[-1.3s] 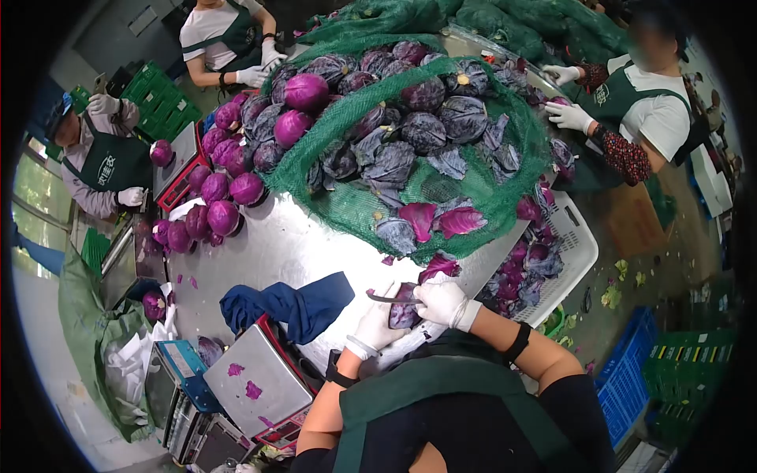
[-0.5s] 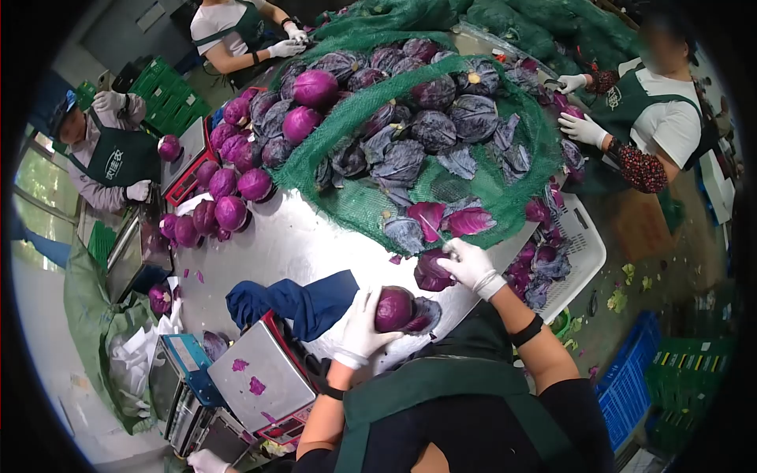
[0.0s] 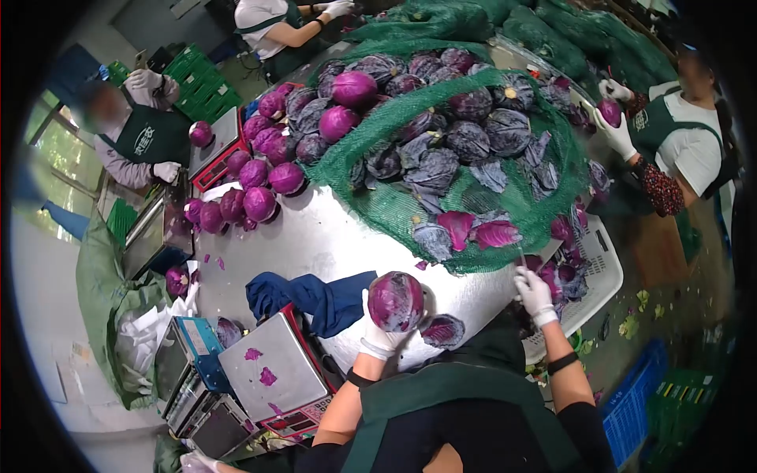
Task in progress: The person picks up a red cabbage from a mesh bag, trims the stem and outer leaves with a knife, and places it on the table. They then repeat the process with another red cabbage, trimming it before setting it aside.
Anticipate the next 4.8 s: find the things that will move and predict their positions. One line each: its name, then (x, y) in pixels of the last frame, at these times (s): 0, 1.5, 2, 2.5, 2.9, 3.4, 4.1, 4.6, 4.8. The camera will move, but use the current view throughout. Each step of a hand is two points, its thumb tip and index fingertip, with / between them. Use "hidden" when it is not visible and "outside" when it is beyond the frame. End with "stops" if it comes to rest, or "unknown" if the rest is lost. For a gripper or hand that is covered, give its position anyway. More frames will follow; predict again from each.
curved knife with wooden handle: (523, 263) (458, 252) (442, 300) (470, 252) (444, 287) (440, 280) (464, 317) (447, 298) (442, 294)
red cabbage: (395, 302) (404, 292) (405, 306) (412, 314) (402, 322) (399, 345) (436, 302) (416, 309) (415, 308)
left hand: (364, 290)/(397, 280) (368, 287)/(406, 281) (380, 300)/(396, 284) (382, 307)/(407, 292) (362, 296)/(402, 293) (381, 304)/(419, 307) (365, 304)/(375, 283) (424, 334)/(400, 283) (413, 320)/(396, 285)
right hand: (513, 283)/(511, 273) (460, 279)/(456, 254) (453, 306)/(458, 299) (476, 265)/(481, 264) (445, 319)/(432, 277) (438, 311)/(435, 274) (466, 290)/(434, 292) (439, 313)/(427, 292) (437, 310)/(423, 291)

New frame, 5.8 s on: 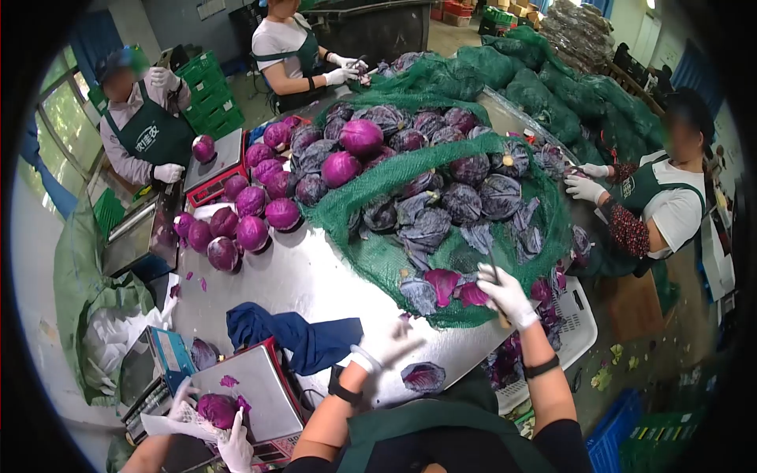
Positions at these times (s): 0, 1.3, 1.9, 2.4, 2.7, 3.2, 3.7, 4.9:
curved knife with wooden handle: (494, 280) (449, 333) (517, 325) (470, 351) (445, 363) hidden hidden (483, 327)
red cabbage: (427, 228) (414, 349) (422, 374) (435, 372) (431, 373) (405, 368) (409, 379) (416, 352)
left hand: (414, 337)/(404, 326) (405, 319)/(404, 303) (425, 391)/(403, 355) (441, 393)/(418, 352) (438, 391)/(416, 352) (409, 383)/(395, 347) (416, 399)/(397, 360) (419, 353)/(405, 336)
right hand: (481, 284)/(484, 266) (454, 348)/(457, 338) (508, 344)/(516, 323) (459, 384)/(460, 379) (452, 382)/(454, 375) (472, 359)/(473, 345) (404, 327)/(399, 308) (479, 341)/(481, 339)

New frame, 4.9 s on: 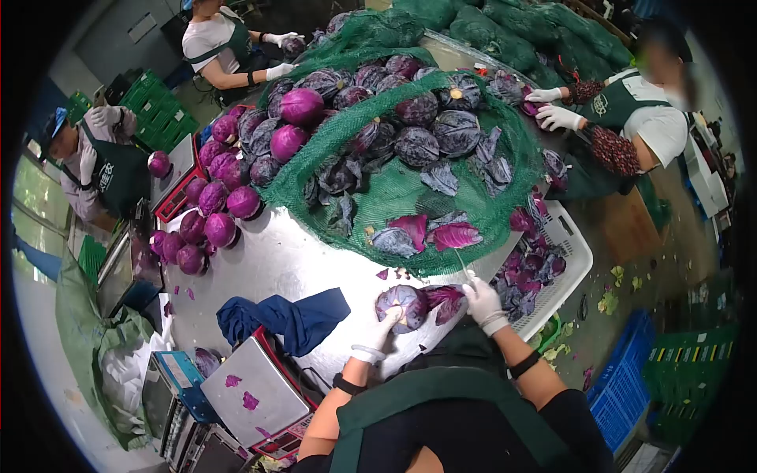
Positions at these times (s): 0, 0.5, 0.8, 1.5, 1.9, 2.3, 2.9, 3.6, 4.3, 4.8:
curved knife with wooden handle: (465, 270) (408, 284) (440, 259) (396, 312) (411, 274) (418, 269) (423, 278) (415, 283) (410, 271) (408, 280)
red cabbage: (401, 309) (414, 307) (414, 314) (404, 322) (400, 314) (393, 314) (380, 311) (381, 310) (380, 313) (358, 314)
left hand: (401, 309)/(385, 294) (425, 313)/(399, 283) (419, 326)/(399, 290) (414, 340)/(393, 298) (397, 330)/(389, 295) (399, 341)/(373, 297) (396, 333)/(359, 299) (392, 333)/(361, 293) (394, 334)/(362, 295) (316, 313)/(353, 296)
right hand: (464, 285)/(465, 282) (421, 298)/(424, 290) (445, 272)/(449, 271) (414, 321)/(416, 309) (416, 292)/(421, 294) (418, 289)/(427, 286) (421, 298)/(424, 299) (420, 301)/(419, 298) (410, 285)/(412, 284) (492, 279)/(496, 270)

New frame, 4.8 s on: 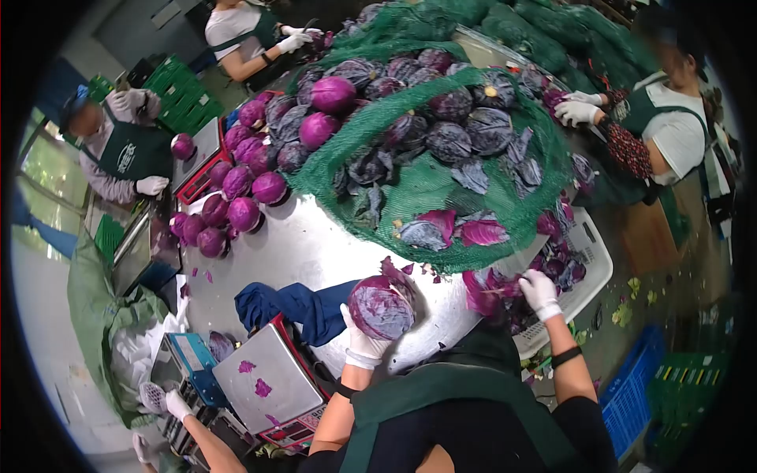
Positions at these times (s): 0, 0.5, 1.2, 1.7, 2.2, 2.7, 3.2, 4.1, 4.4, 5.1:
curved knife with wooden handle: (434, 276) (431, 286) (440, 266) (443, 277) (445, 291) (453, 280) (423, 296) (431, 302) (433, 304) (444, 285)
red cabbage: (382, 307) (412, 309) (416, 288) (392, 297) (417, 294) (412, 293) (425, 305) (426, 315) (437, 326) (436, 323)
left hand: (340, 304)/(378, 289) (393, 310)/(402, 311) (404, 308)/(383, 283) (391, 294)/(367, 280) (420, 297)/(395, 283) (412, 296)/(391, 281) (434, 311)/(417, 281) (431, 334)/(410, 296) (443, 349)/(426, 298) (442, 353)/(424, 297)
right hand: (516, 281)/(520, 272) (430, 319)/(427, 289) (439, 281)/(436, 283) (444, 278)/(445, 279) (444, 309)/(454, 303) (451, 295)/(454, 298) (438, 309)/(443, 279) (469, 286)/(476, 272) (443, 318)/(452, 310) (453, 310)/(459, 307)

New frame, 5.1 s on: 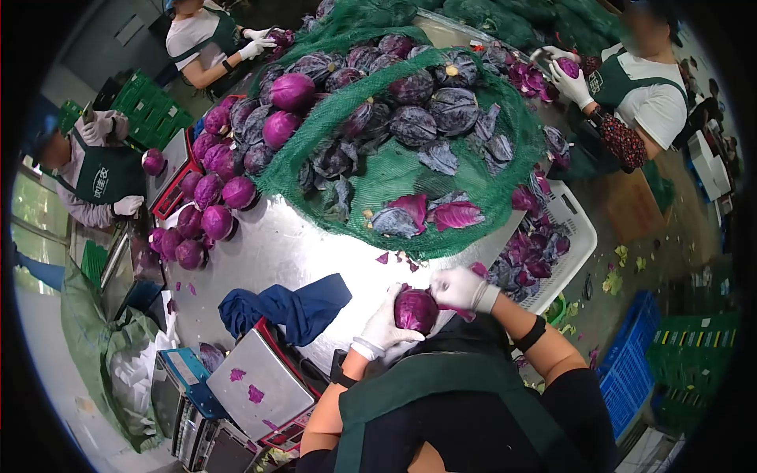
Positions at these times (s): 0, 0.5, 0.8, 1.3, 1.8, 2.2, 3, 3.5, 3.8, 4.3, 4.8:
curved knife with wooden handle: (420, 272) (427, 257) (431, 249) (420, 261) (408, 274) (398, 285) (421, 271) (367, 284) (364, 280) (418, 211) (381, 277)
red cabbage: (415, 311) (414, 307) (399, 313) (398, 308) (389, 304) (380, 289) (380, 288) (368, 282) (371, 287) (373, 295) (372, 300)
left hand: (424, 341)/(401, 286) (421, 331)/(405, 283) (397, 334)/(390, 295) (404, 319)/(381, 289) (395, 317)/(376, 288) (379, 293)/(355, 284) (335, 290)/(372, 272) (338, 286)/(377, 267) (341, 291)/(377, 273) (329, 298)/(371, 280) (332, 295)/(365, 284)
right hand: (431, 297)/(437, 293) (434, 295)/(437, 290) (441, 282)/(448, 270) (423, 297)/(425, 288) (430, 306)/(436, 297) (404, 308)/(419, 298) (409, 276)/(402, 258) (382, 295)/(388, 252) (382, 290)/(379, 260) (423, 225)/(425, 207) (397, 292)/(393, 270)

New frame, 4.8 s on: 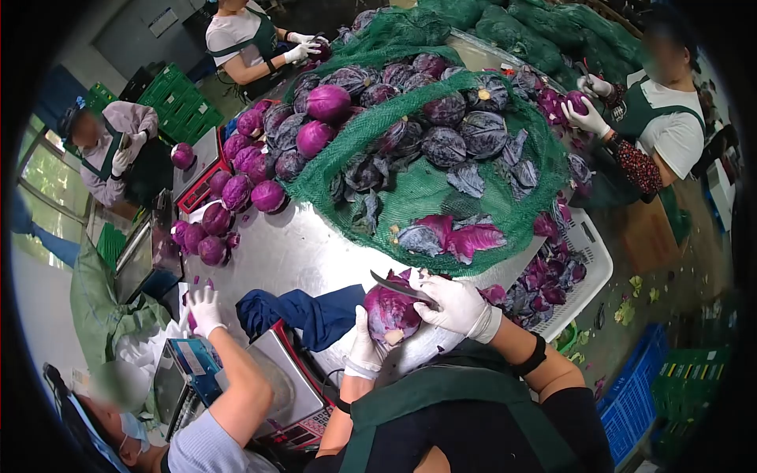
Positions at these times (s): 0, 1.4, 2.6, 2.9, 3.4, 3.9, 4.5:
curved knife with wooden handle: (406, 291) (440, 279) (429, 281) (457, 277) (407, 313) (441, 284) (408, 315)
red cabbage: (394, 312) (389, 301) (382, 312) (377, 319) (381, 324) (389, 328) (392, 333)
left hand: (356, 305)/(387, 297) (347, 298)/(381, 284) (391, 336)/(356, 297) (336, 324)/(367, 295) (380, 350)/(353, 300) (367, 345)/(368, 298) (367, 330)/(376, 305)
right hand: (420, 306)/(418, 286) (427, 298)/(421, 270) (422, 310)/(425, 307) (452, 301)/(451, 298) (416, 336)/(428, 325) (434, 314)/(434, 317) (423, 330)/(426, 315)

